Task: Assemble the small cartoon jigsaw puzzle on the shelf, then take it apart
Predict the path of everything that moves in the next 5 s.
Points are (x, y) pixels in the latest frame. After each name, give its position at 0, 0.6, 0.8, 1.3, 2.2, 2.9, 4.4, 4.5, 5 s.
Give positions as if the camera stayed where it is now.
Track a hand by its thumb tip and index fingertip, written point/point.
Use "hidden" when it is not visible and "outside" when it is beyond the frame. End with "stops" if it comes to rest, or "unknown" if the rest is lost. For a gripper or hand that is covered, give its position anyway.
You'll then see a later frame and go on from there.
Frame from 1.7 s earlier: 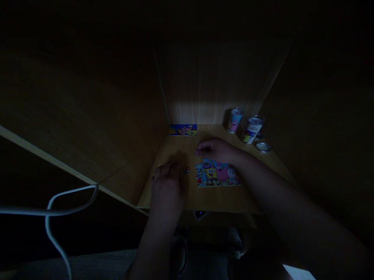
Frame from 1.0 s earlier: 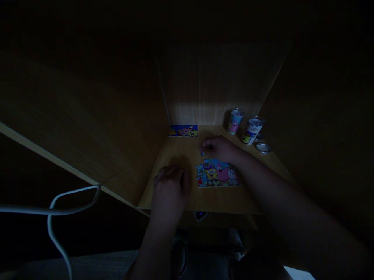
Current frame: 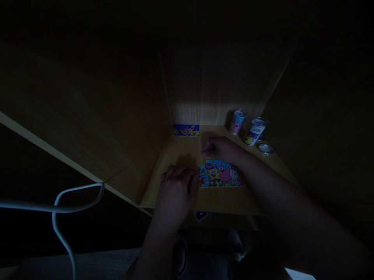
light blue patterned puzzle piece: (203, 154) (199, 154) (198, 155) (197, 162) (197, 167) stops
right hand: (204, 154)/(206, 152) (198, 153)/(201, 154) (199, 153)/(201, 154) (195, 162)/(199, 163) (195, 165)/(198, 166) stops

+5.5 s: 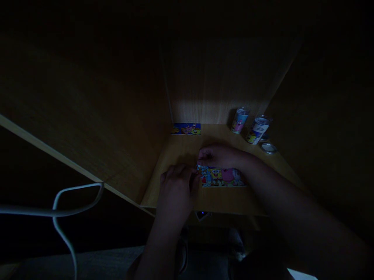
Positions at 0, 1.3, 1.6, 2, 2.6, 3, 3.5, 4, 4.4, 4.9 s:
left hand: (197, 177)/(197, 176) (193, 175)/(195, 176) (190, 173)/(192, 170) (193, 174)/(199, 171) (195, 176)/(201, 172) (198, 177)/(203, 173) (200, 179)/(203, 173) (202, 180)/(206, 172) (202, 181)/(205, 174) (175, 171)/(183, 162)
right hand: (198, 164)/(200, 165) (198, 158)/(201, 159) (196, 161)/(200, 162) (197, 164)/(200, 165) (198, 159)/(200, 161) (200, 158)/(202, 160) (200, 159)/(202, 160) (200, 159)/(202, 160) (200, 160)/(202, 161) (202, 156)/(203, 158)

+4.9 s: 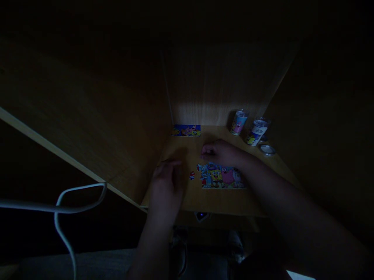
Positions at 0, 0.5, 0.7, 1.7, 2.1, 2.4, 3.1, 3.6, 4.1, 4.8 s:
red and blue puzzle piece: (192, 176) (192, 174) (193, 176) (200, 178) stops
teal puzzle piece: hidden hidden hidden hidden hidden hidden (177, 172) (181, 173) (185, 173) (189, 174)
left hand: (175, 172)/(183, 164) (191, 177)/(193, 175) (191, 176)/(193, 176) (195, 178)/(198, 177) (196, 177)/(198, 177) (196, 178)/(199, 179) (168, 176)/(173, 169) (181, 173)/(180, 173) (183, 175)/(184, 175) (186, 174)/(188, 172)
right hand: (201, 157)/(203, 159) (201, 157)/(203, 158) (201, 157)/(203, 158) (201, 157)/(203, 159) (201, 158)/(203, 159) (201, 158)/(203, 159) (220, 122)/(218, 137) (221, 140)/(222, 143) (210, 147)/(212, 148) (208, 152)/(208, 151)

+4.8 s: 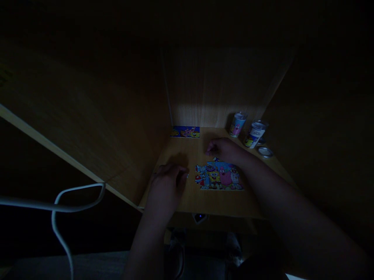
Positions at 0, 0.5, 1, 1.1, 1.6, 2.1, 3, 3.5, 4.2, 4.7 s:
small blue puzzle piece: (209, 153) (199, 167) (197, 173) (197, 173) (197, 174) (198, 174) hidden hidden hidden hidden
left hand: (185, 175)/(187, 174) (200, 188)/(203, 184) (200, 188)/(203, 184) (201, 188)/(203, 184) (201, 188)/(203, 185) (201, 187)/(203, 184) (200, 188)/(203, 175) (201, 187)/(204, 178) stops
right hand: (207, 154)/(207, 153) (199, 170)/(199, 166) (197, 175)/(196, 173) (197, 175)/(196, 173) (198, 175)/(197, 173) (198, 175)/(197, 173) (197, 156)/(200, 160) (197, 158)/(201, 161) (197, 165)/(199, 165) (200, 169)/(198, 170)

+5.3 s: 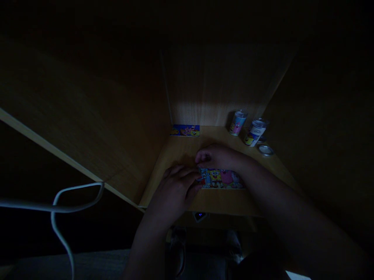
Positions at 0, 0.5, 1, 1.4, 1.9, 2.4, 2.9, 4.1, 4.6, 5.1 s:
left hand: (201, 186)/(204, 179) (201, 186)/(204, 179) (202, 186)/(204, 179) (202, 186)/(205, 178) (201, 185)/(205, 178) (194, 181)/(204, 174) (190, 182)/(203, 175) (198, 182)/(206, 180) (174, 170)/(178, 168) (183, 175)/(183, 175)
right hand: (198, 167)/(197, 166) (199, 168)/(198, 167) (199, 168)/(198, 166) (200, 167)/(198, 166) (200, 168)/(199, 166) (200, 164)/(201, 164) (201, 165)/(201, 165) (200, 156)/(203, 158) (201, 155)/(204, 159) (198, 158)/(200, 161)

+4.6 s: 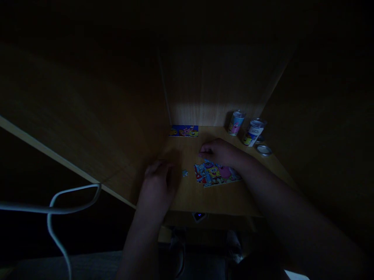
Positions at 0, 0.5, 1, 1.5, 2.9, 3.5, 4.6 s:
teal puzzle piece: (185, 173) (185, 173) (192, 168) (196, 163) (197, 165) hidden hidden
blue and white puzzle piece: hidden hidden hidden hidden (210, 151) (203, 154) (202, 155)
left hand: (173, 171)/(177, 169) (182, 176)/(182, 175) (188, 170)/(190, 170) (201, 181)/(204, 181) (192, 177)/(197, 175) (193, 179)/(199, 178) (190, 172)/(194, 170)
right hand: (200, 155)/(203, 159) (196, 159)/(199, 161) (193, 170)/(191, 168) (196, 161)/(195, 162) (212, 153)/(211, 152) (203, 156)/(203, 154) (203, 155)/(202, 154)

